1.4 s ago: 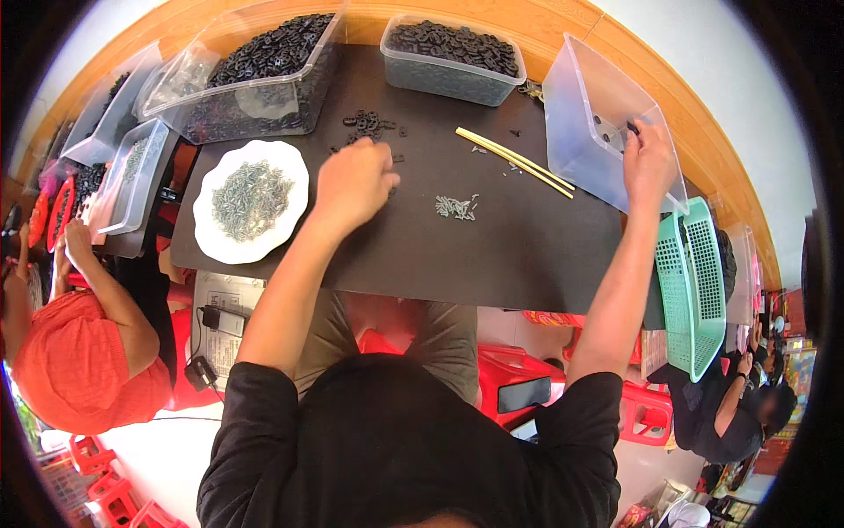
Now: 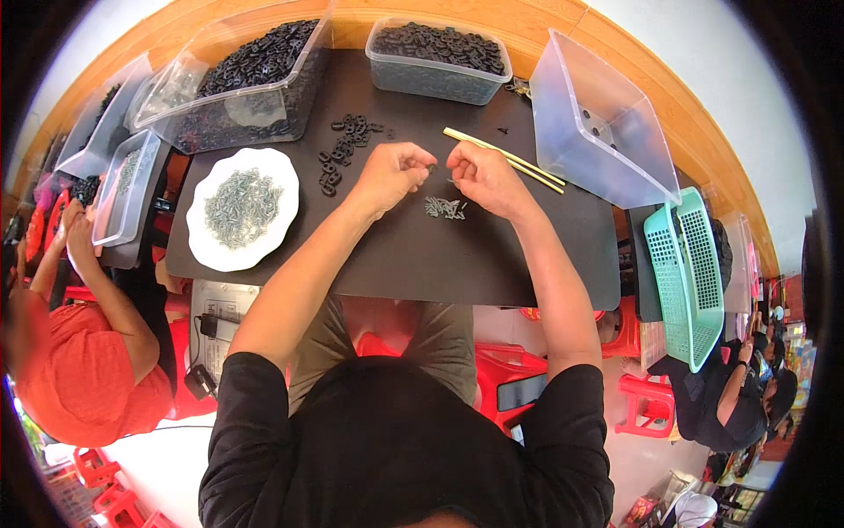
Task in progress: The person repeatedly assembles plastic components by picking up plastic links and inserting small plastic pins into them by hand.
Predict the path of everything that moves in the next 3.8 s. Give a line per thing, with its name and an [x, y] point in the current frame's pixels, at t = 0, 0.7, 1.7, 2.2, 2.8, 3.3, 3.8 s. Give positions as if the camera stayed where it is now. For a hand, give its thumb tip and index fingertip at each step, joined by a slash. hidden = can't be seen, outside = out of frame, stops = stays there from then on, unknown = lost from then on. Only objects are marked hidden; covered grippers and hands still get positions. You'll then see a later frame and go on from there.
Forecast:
small black plastic link piece: [431, 166] [432, 166] [434, 166] [430, 171] [450, 162] [467, 146] [471, 147]
small gray pin: [450, 181] [438, 168] [436, 169] hidden hidden hidden hidden
left hand: [426, 174]/[432, 165] [428, 172]/[432, 174] [430, 170]/[432, 177] [422, 171]/[420, 179] [436, 172]/[438, 173] outside/[627, 522] [370, 239]/[379, 204]
right hand: [459, 181]/[454, 171] [443, 171]/[448, 154] [443, 172]/[445, 162] [436, 173]/[438, 167] [453, 158]/[444, 153] [473, 139]/[467, 141] [475, 141]/[469, 140]

